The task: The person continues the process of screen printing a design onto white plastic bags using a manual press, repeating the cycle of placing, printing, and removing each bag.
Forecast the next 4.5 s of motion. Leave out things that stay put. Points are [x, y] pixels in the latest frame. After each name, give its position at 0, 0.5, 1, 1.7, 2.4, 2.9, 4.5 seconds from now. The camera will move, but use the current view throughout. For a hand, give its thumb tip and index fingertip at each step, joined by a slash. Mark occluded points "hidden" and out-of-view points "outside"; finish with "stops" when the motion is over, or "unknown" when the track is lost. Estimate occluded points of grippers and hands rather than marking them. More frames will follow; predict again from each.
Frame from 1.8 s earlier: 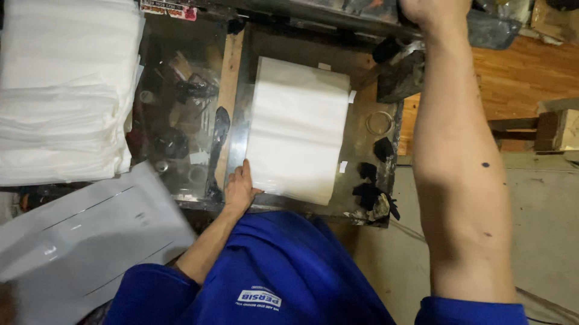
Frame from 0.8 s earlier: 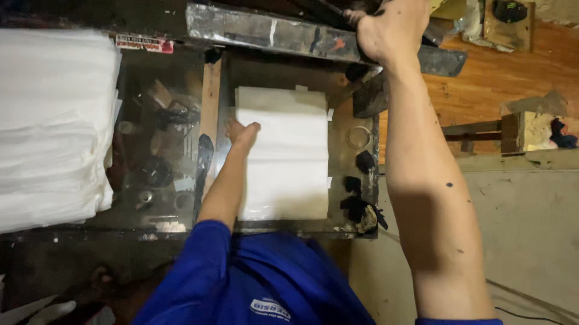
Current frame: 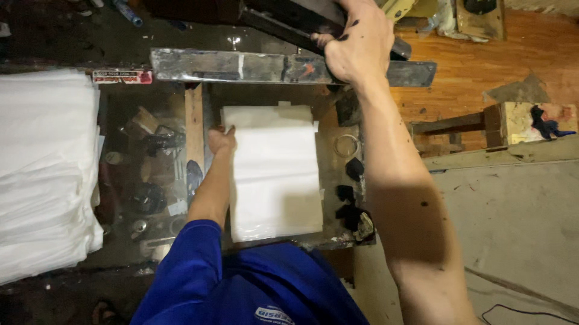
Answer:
screen printing frame: [291, 65] [292, 63] [276, 112] [264, 147] [265, 148] [268, 137] [288, 59]
black squeegee: [317, 25] [317, 24] [292, 71] [274, 103] [271, 194] [279, 191] hidden
white plastic bag: [273, 172] [273, 171] [274, 229] [274, 229] [274, 229] [274, 229] [174, 179]
left hand: [234, 125]/[225, 130] [233, 130]/[220, 127] [236, 192]/[223, 184] [218, 218]/[215, 220] [204, 218]/[211, 222] [210, 210]/[214, 214] [127, 242]/[120, 224]
right hand: [318, 35]/outside [318, 27]/[338, 11] unknown

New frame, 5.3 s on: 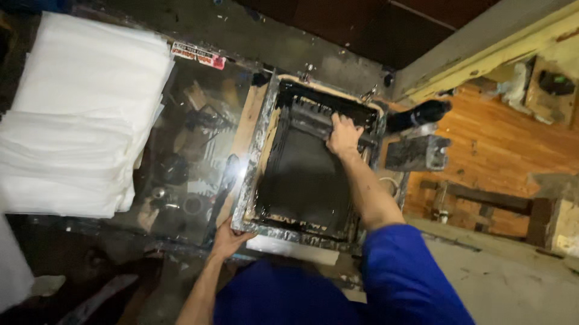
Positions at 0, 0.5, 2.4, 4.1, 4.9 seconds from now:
screen printing frame: [309, 164] [309, 162] [399, 107] [322, 169] [405, 99]
black squeegee: [330, 128] [306, 220] [472, 91] [337, 212] [483, 87]
white plastic bag: [293, 250] [293, 250] [205, 194] outside outside
white plastic bag: hidden hidden [313, 206] [313, 206] [224, 185]
left hand: [258, 234]/[245, 226] [252, 233]/[233, 223] [149, 208]/[140, 193] [262, 234]/[261, 227] [161, 220]/[159, 210]
right hand: [329, 147]/[333, 122] [309, 232]/[313, 206] [447, 81]/[483, 63] [345, 232]/[347, 209] [441, 74]/[478, 63]

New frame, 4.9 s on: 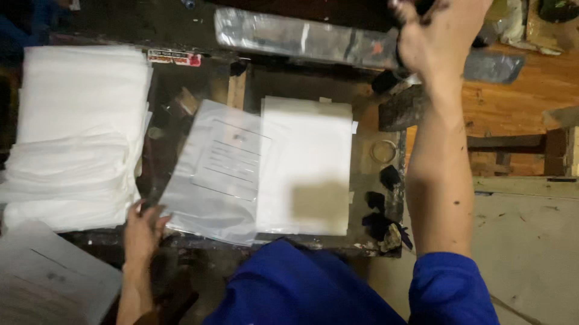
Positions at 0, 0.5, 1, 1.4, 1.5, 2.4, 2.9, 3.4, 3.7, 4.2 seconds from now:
screen printing frame: [362, 43] [303, 137] [299, 135] [298, 134] [299, 130] [294, 134] [331, 64] [364, 16] [340, 82] [298, 143]
black squeegee: [434, 11] [315, 160] [309, 134] [303, 183] [303, 191] [310, 186] [400, 16] outside [396, 31] [310, 178]
white plastic bag: [219, 173] [187, 172] [187, 172] hidden hidden hidden hidden hidden hidden hidden
white plastic bag: [306, 167] [306, 167] [306, 167] [306, 167] [306, 167] [306, 167] [297, 159] [292, 155] [203, 172] [183, 173]
left hand: [168, 216]/[164, 207] [264, 211]/[249, 204] [258, 209]/[239, 200] [235, 197]/[241, 203] [235, 198]/[239, 199] [231, 194]/[234, 201] [274, 199]/[269, 196] [248, 191]/[246, 189] [150, 209]/[144, 199] [235, 207]/[239, 206]
right hand: [392, 8]/outside [317, 165]/[314, 148] [310, 141]/[307, 123] [309, 197]/[304, 175] [311, 195]/[304, 181] [323, 200]/[317, 179] [386, 38]/outside outside [365, 53]/[388, 0] [310, 188]/[312, 160]

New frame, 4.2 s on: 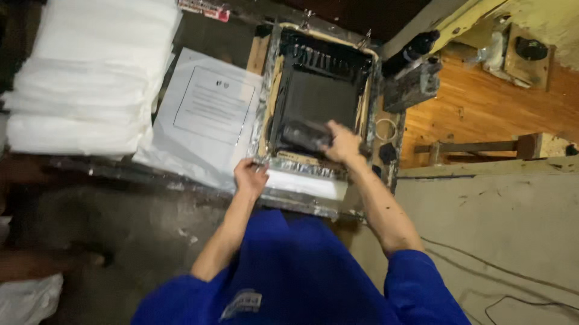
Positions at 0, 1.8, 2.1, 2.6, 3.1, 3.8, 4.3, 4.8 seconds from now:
screen printing frame: [318, 104] outside outside [313, 101] [309, 106] [330, 69] outside [341, 63]
black squeegee: [324, 139] outside outside [319, 144] [330, 60] [361, 78] outside [369, 50]
white plastic bag: [306, 186] [303, 125] [211, 116] [151, 201] hidden hidden hidden hidden
white plastic bag: hidden hidden [304, 172] [304, 172] [304, 172] [304, 172] [297, 119] [202, 110]
left hand: [251, 158]/[254, 160] [241, 154]/[248, 145] [149, 147]/[148, 125] [255, 162]/[256, 165] [249, 166]/[249, 172] [274, 152]/[259, 132] [247, 146]/[243, 143] [210, 143]/[214, 129]
right hand: [323, 149]/[328, 123] outside outside [324, 158]/[324, 132] [333, 72]/[333, 52] [366, 99]/[374, 77] outside [371, 71]/[381, 46]

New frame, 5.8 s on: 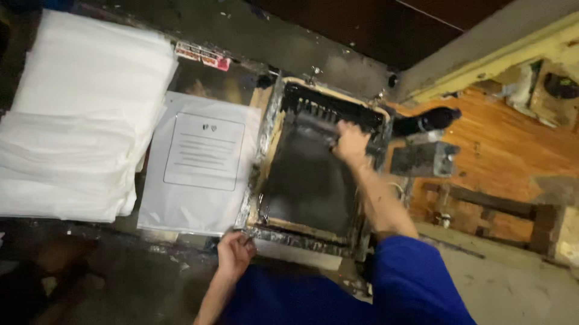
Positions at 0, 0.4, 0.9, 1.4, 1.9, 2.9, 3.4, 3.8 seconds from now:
screen printing frame: [315, 170] [322, 184] [409, 138] [419, 124] [320, 175] [325, 180] hidden hidden
black squeegee: [335, 134] [325, 237] [477, 116] [491, 106] [321, 221] [328, 234] hidden hidden
white plastic bag: [297, 255] [297, 255] [315, 198] [207, 186] [186, 222] hidden hidden hidden
white plastic bag: hidden hidden hidden [302, 258] [302, 258] [302, 258] [318, 195] [223, 185]
left hand: [240, 239]/[239, 238] [248, 251]/[242, 252] [293, 231]/[290, 227] [153, 236]/[147, 212] [252, 234]/[258, 236] [267, 243]/[258, 245] [292, 225]/[291, 222] [177, 225]/[168, 208]
right hand: [333, 150]/[339, 131] [332, 251]/[328, 231] [455, 118]/[497, 90] [465, 99]/[502, 79] [321, 235]/[323, 209] [334, 247]/[337, 226] unknown

